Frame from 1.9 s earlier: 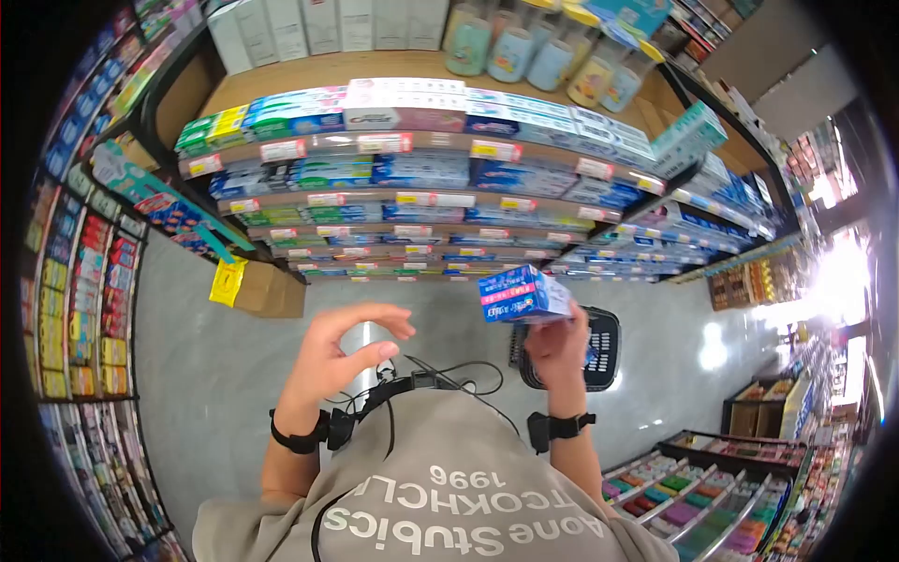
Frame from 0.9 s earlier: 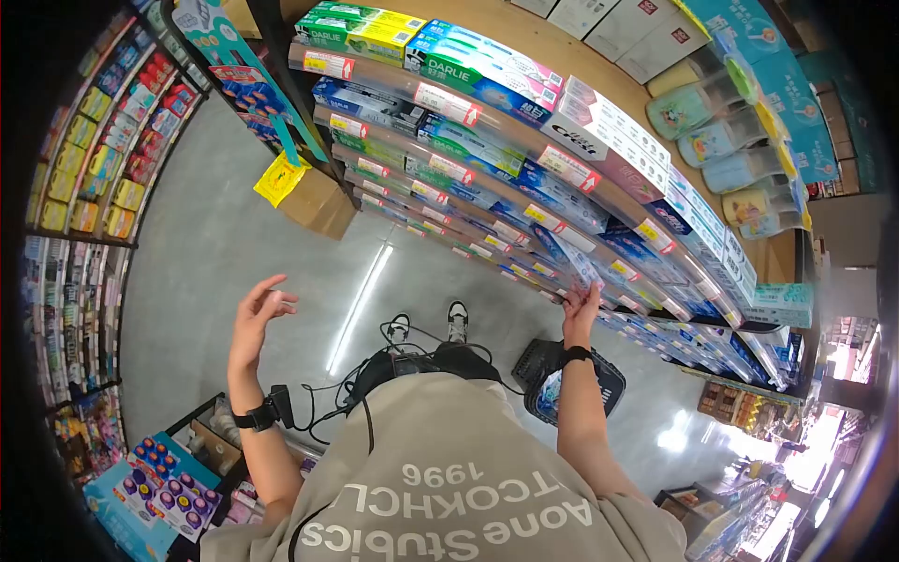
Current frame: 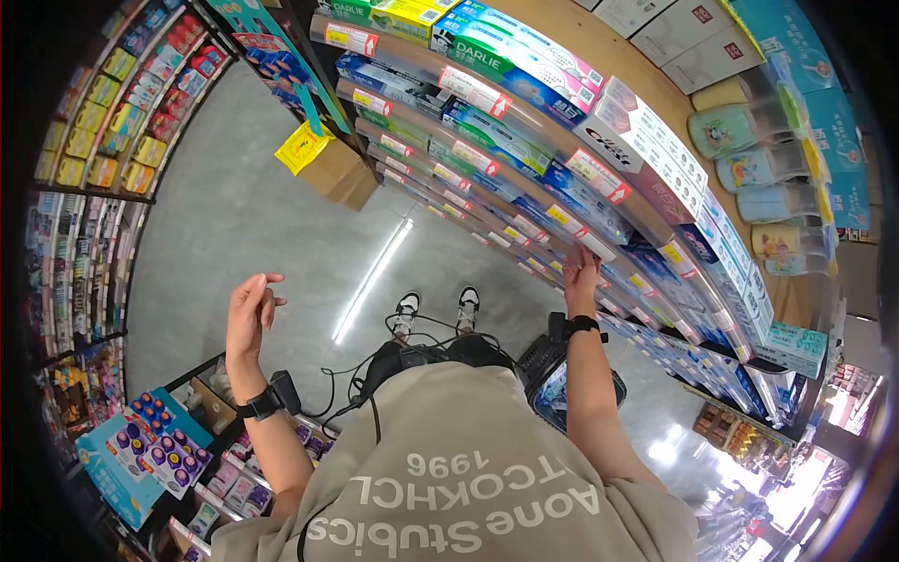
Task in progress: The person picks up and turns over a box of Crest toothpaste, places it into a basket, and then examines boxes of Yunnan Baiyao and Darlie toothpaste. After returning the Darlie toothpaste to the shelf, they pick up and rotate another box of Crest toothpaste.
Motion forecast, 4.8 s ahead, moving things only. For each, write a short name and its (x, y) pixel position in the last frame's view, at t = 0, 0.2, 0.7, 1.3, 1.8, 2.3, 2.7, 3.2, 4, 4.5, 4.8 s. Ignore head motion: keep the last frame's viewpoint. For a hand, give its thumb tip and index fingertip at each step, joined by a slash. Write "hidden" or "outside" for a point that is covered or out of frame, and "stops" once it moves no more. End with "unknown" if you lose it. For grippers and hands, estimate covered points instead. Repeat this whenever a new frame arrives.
blue and pink Crest toothpaste box: hidden hidden hidden (581, 389) (581, 389) (581, 389) (582, 389) (599, 402) (636, 434) (453, 449) (445, 466)
left hand: (261, 275)/(281, 280) (265, 272)/(284, 274) (258, 296)/(260, 303) (535, 289)/(531, 288) (490, 349)/(480, 341) (611, 411)/(608, 407) (538, 357)/(532, 353) (609, 393)/(604, 388) (411, 404)/(421, 370) (389, 464)/(401, 404) (390, 459)/(399, 418)
right hand: (587, 249)/(590, 245) (584, 247)/(588, 243) (560, 332)/(562, 324) (515, 458)/(511, 455) (558, 422)/(552, 420) (576, 404)/(570, 406) (572, 391)/(564, 399) (595, 407)/(587, 407) (622, 505)/(623, 473) (510, 493)/(505, 475) (516, 529)/(511, 494)

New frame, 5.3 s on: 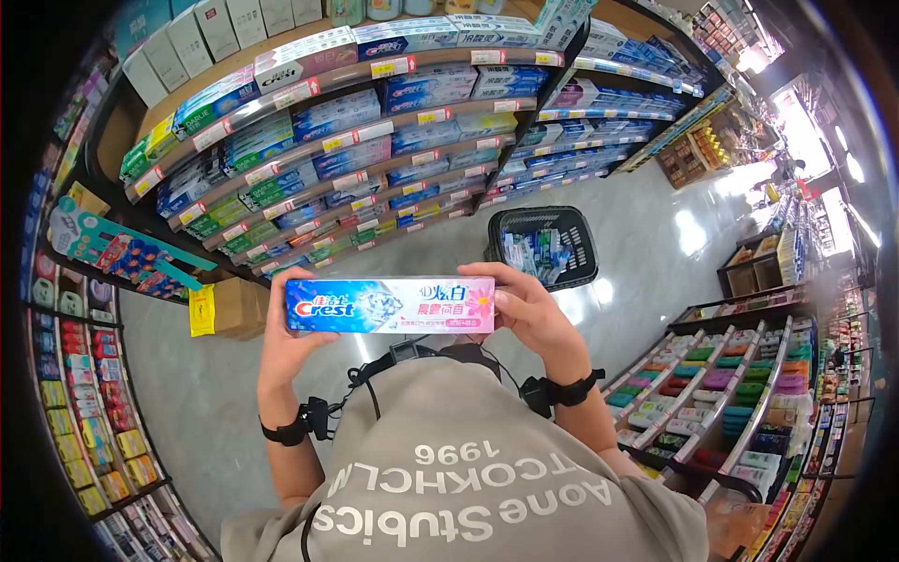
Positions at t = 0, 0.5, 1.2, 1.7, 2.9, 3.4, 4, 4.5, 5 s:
blue and pink Crest toothpaste box: (391, 305) (398, 297) (401, 293) (382, 290) (392, 287) (388, 296) (397, 299) (462, 348) (409, 340)
left hand: (342, 338)/(305, 274) (356, 334)/(323, 278) (357, 332)/(328, 275) (339, 332)/(313, 286) (312, 298)/(331, 292) (321, 306)/(329, 313) (360, 351)/(343, 289) (434, 389)/(442, 312) (391, 350)/(376, 286)
right hand: (493, 294)/(464, 269) (488, 269)/(462, 252) (482, 263)/(461, 250) (442, 301)/(440, 251) (444, 276)/(446, 265) (435, 273)/(434, 261) (461, 266)/(444, 268) (445, 288)/(421, 306) (428, 292)/(413, 312)

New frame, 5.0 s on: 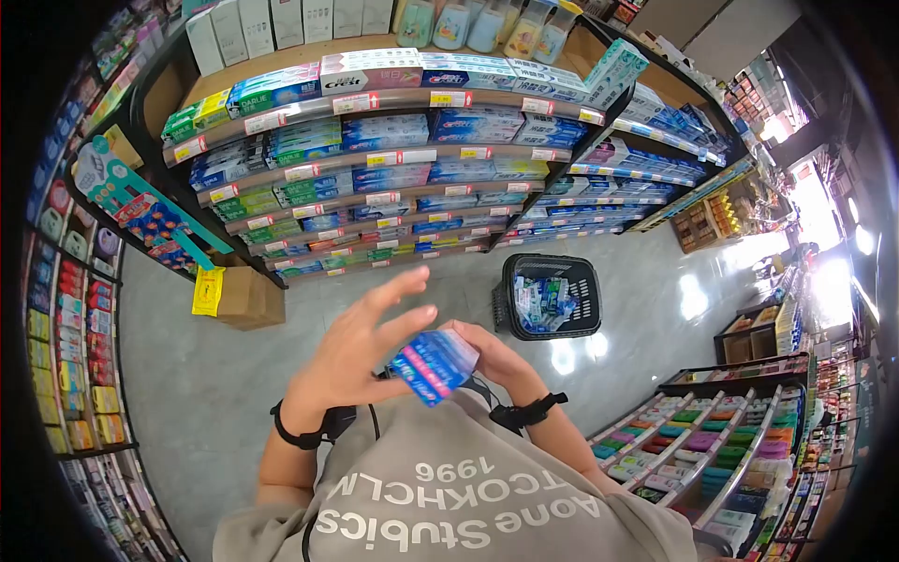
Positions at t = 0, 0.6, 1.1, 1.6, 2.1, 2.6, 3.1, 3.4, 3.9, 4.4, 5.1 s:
blue and pink Crest toothpaste box: (435, 362) (407, 332) (413, 377) (413, 356) (408, 321) (382, 327) (393, 340) (400, 344) (367, 353) (330, 367) (459, 328)
left hand: (431, 369)/(438, 309) (352, 344)/(343, 305) (362, 377)/(376, 332) (352, 369)/(359, 322) (357, 335)/(350, 296) (330, 326)/(324, 298) (346, 339)/(339, 297) (358, 355)/(345, 309) (327, 363)/(314, 324) (293, 382)/(273, 343) (422, 324)/(416, 283)
right hand: (456, 321)/(437, 337) (506, 356)/(470, 348) (457, 441)/(476, 393) (478, 408)/(493, 366) (473, 346)/(479, 322) (450, 359)/(443, 329) (446, 374)/(447, 344) (452, 372)/(454, 345) (422, 380)/(427, 349) (389, 384)/(391, 350) (500, 370)/(502, 347)

